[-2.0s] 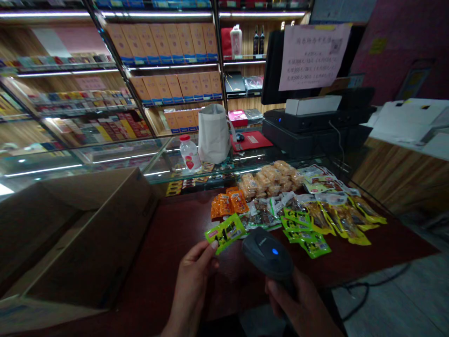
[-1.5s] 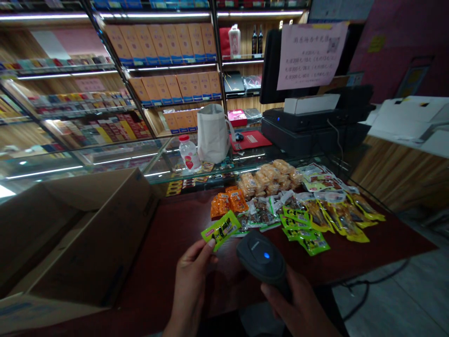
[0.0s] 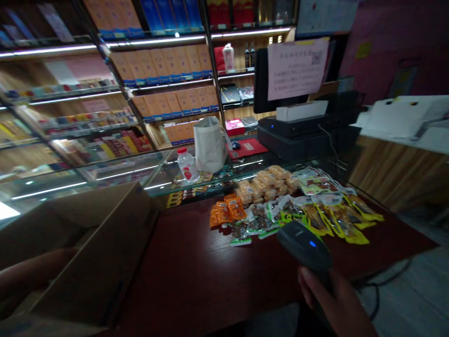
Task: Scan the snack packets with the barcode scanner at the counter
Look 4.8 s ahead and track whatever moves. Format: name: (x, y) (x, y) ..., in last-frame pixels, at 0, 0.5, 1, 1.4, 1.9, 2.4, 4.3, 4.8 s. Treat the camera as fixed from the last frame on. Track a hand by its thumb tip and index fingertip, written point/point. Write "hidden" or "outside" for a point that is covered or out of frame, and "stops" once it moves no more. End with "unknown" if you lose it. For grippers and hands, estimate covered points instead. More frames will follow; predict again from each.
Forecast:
dark gray barcode scanner: (307, 251) (368, 242) (396, 255) (355, 245) (303, 241) (293, 238) hidden (324, 251)
green snack packet: (294, 219) (294, 219) (294, 214) (288, 223) (266, 253) (250, 247) hidden hidden
right hand: (301, 266)/(305, 288) (358, 245)/(340, 246) (387, 258)/(363, 259) (342, 249)/(335, 250) (285, 256)/(296, 274) (277, 254)/(282, 255) unknown

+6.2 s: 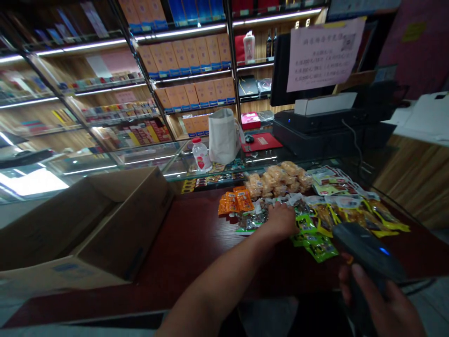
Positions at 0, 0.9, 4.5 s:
dark gray barcode scanner: (368, 259) (368, 259) (364, 245)
left hand: (300, 232)/(292, 217) (298, 231)/(295, 225) (205, 191)/(203, 189)
right hand: (350, 266)/(344, 271) (345, 261)/(342, 271) (347, 247)/(339, 262)

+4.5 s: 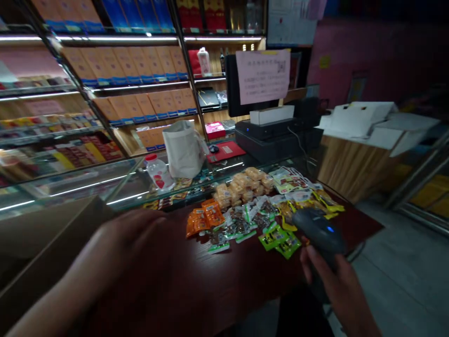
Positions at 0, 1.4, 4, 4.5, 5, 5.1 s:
dark gray barcode scanner: (319, 238) (278, 236) hidden hidden (365, 221) (379, 225)
green snack packet: (272, 238) (250, 258) outside outside hidden hidden
left hand: (162, 221)/(161, 218) (232, 259)/(229, 246) (7, 311)/outside outside (251, 254)/(260, 256) (267, 252)/(272, 246)
right hand: (306, 244)/(304, 259) (263, 252)/(267, 244) unknown

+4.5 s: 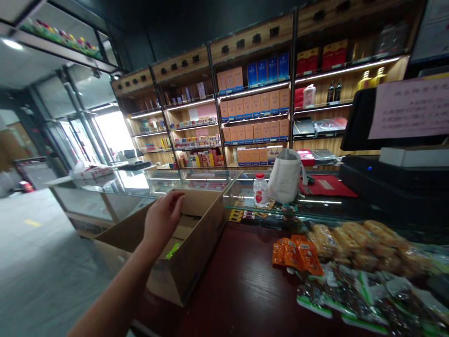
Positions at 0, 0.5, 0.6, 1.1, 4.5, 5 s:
dark gray barcode scanner: hidden hidden hidden hidden (400, 264) (378, 261)
left hand: (188, 202)/(189, 199) outside outside outside unknown

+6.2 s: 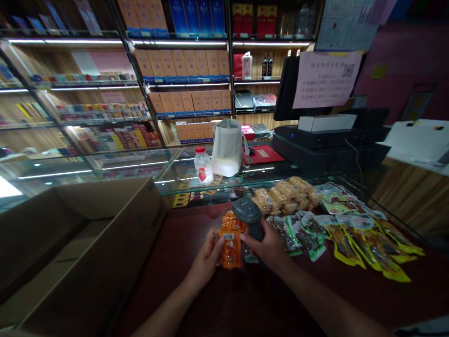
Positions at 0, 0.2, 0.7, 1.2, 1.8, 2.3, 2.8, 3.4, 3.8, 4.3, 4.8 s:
dark gray barcode scanner: (249, 215) (245, 219) (251, 220) (254, 217) (259, 215) (248, 229) (248, 228) (251, 224) (254, 222) (258, 219) (265, 212)
orange snack packet: (230, 249) (230, 249) (231, 242) (234, 235) (239, 242) (213, 220) (216, 219) (197, 210) (180, 221) (174, 218) (176, 217)
left hand: (226, 237)/(224, 241) (231, 243)/(229, 242) (231, 243)/(233, 238) (224, 237)/(225, 240) (233, 249)/(228, 250) (217, 233)/(211, 237) (218, 232)/(212, 237) (196, 223)/(191, 225) (174, 226)/(170, 224) (174, 225)/(171, 222) (236, 224)/(228, 224)
right hand: (241, 235)/(247, 231) (237, 241)/(242, 231) (243, 240)/(249, 234) (246, 238)/(251, 232) (249, 233)/(255, 230) (243, 242)/(246, 251) (244, 242)/(246, 251) (247, 234)/(248, 241) (250, 230)/(251, 239) (254, 225)/(255, 234) (260, 219)/(259, 224)

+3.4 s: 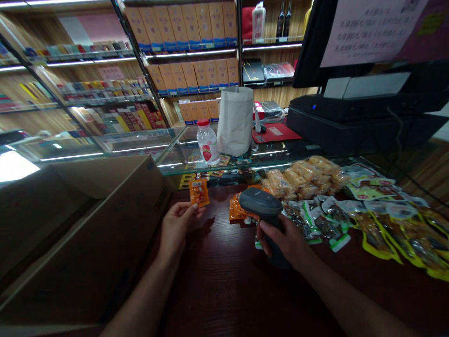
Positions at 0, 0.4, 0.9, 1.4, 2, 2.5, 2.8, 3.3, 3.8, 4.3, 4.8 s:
dark gray barcode scanner: (263, 209) (266, 207) (272, 203) (281, 196) (278, 192) (276, 195) (277, 195) (259, 213) stops
orange snack packet: (199, 192) (183, 203) (176, 200) (177, 198) (177, 198) (177, 198) (177, 198) (177, 198) (177, 198) (177, 198) hidden
orange snack packet: (236, 210) (236, 210) (236, 210) (241, 203) (244, 207) (258, 224) (240, 213) (222, 199) (222, 199) (219, 197) (188, 198)
left hand: (199, 205)/(193, 208) (177, 208)/(172, 206) (176, 207)/(173, 203) (244, 208)/(235, 207) (242, 212)/(233, 216) (252, 233)/(246, 234) (240, 222)/(235, 225) (220, 209)/(217, 210) (220, 209)/(217, 210) (216, 206)/(212, 208) (187, 200)/(182, 202)
right hand: (258, 221)/(258, 228) (262, 217)/(262, 226) (268, 211)/(268, 221) (275, 204)/(272, 209) (268, 205)/(271, 206) (265, 213)/(270, 208) (265, 210)/(270, 210) (253, 228)/(255, 232) (254, 228)/(258, 231) (254, 227)/(256, 229) (253, 226)/(255, 227)

